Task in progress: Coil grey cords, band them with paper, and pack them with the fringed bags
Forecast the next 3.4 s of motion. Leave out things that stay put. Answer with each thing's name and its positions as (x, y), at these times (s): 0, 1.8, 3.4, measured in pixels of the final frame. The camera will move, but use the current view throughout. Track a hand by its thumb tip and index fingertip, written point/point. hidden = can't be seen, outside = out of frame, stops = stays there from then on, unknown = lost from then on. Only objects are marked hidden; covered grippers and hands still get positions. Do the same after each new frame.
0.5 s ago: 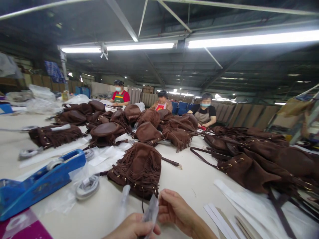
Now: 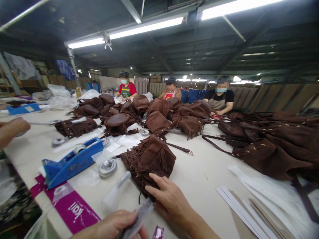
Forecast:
grey plastic-sleeved cord: (139, 219) (220, 199) hidden
brown fringed bag: (149, 161) (164, 176) (164, 176)
left hand: (139, 208)/outside (193, 200)/(189, 211) unknown
right hand: (159, 199)/(147, 189) (238, 227)/(219, 202) (203, 229)/(190, 219)

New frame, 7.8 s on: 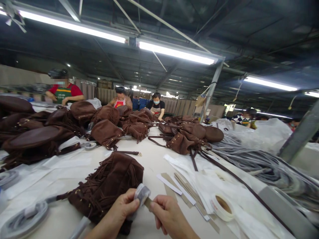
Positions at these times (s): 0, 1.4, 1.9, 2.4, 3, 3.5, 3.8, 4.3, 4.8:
grey plastic-sleeved cord: (141, 196) (151, 202) (149, 201) (152, 213) (149, 213) (148, 215) (147, 218) (147, 219) (148, 215)
paper band strip: (147, 201) (146, 195) (147, 195) (150, 202) (152, 209) (151, 213) (150, 218) (148, 218) (148, 212)
left hand: (143, 201)/(147, 201) (146, 214)/(145, 213) (145, 212)/(146, 210) (149, 220)/(151, 218) (149, 220)/(150, 221) (146, 219)/(150, 221) (145, 219)/(149, 219) stops
right hand: (149, 203)/(151, 214) (153, 201)/(150, 207) unknown

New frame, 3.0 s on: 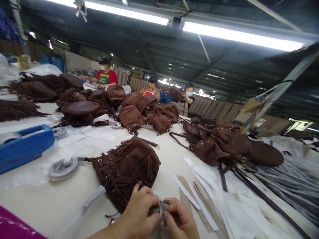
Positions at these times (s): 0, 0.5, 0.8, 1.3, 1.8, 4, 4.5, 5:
grey plastic-sleeved cord: (159, 210) (156, 211) (155, 214) (155, 214) (157, 211) hidden hidden (159, 195)
paper band strip: (162, 207) (161, 211) (160, 217) (157, 215) (158, 209) hidden hidden (157, 196)
left hand: (157, 217)/(158, 219) (154, 214)/(158, 218) (153, 214)/(157, 215) stops
right hand: (166, 212)/(168, 221) (162, 208)/(161, 215) (165, 218)/(157, 220) (160, 229)/(154, 225) (163, 222)/(153, 209) outside unknown

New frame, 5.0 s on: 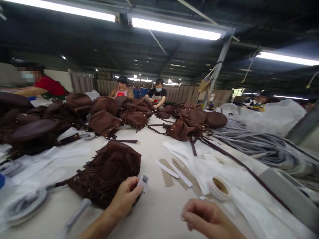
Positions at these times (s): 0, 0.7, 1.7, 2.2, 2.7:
grey plastic-sleeved cord: (143, 183) (144, 186) (145, 196) (148, 197) (147, 198)
paper band strip: (142, 184) (145, 187) (147, 195) stops
left hand: (146, 183)/(143, 191) (144, 187)/(144, 195) (144, 193)/(148, 202) (145, 196)/(149, 205) unknown
right hand: (188, 215)/(192, 225) (148, 190)/(153, 201) (145, 198)/(152, 189) (149, 198)/(155, 188) (148, 196)/(152, 189)

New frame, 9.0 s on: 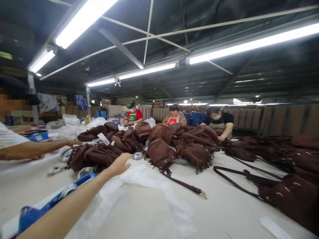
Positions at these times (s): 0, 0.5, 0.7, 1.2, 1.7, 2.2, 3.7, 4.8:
white translucent plastic sleeves: (142, 178) (155, 190) (160, 202) (168, 224) (142, 232) (140, 236) outside outside
left hand: (128, 165)/(131, 156) (145, 192)/(144, 192) (143, 208)/(148, 204) outside/(156, 234) (137, 199)/(140, 198) (150, 194)/(148, 189) outside unknown

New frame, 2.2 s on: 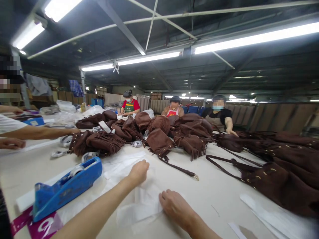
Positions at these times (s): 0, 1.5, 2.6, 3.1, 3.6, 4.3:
white translucent plastic sleeves: (142, 206) (176, 214) (196, 228) outside outside outside
left hand: (150, 175)/(148, 171) (164, 220)/(177, 212) unknown
right hand: (166, 200)/(163, 203) outside/(180, 214) outside outside outside unknown

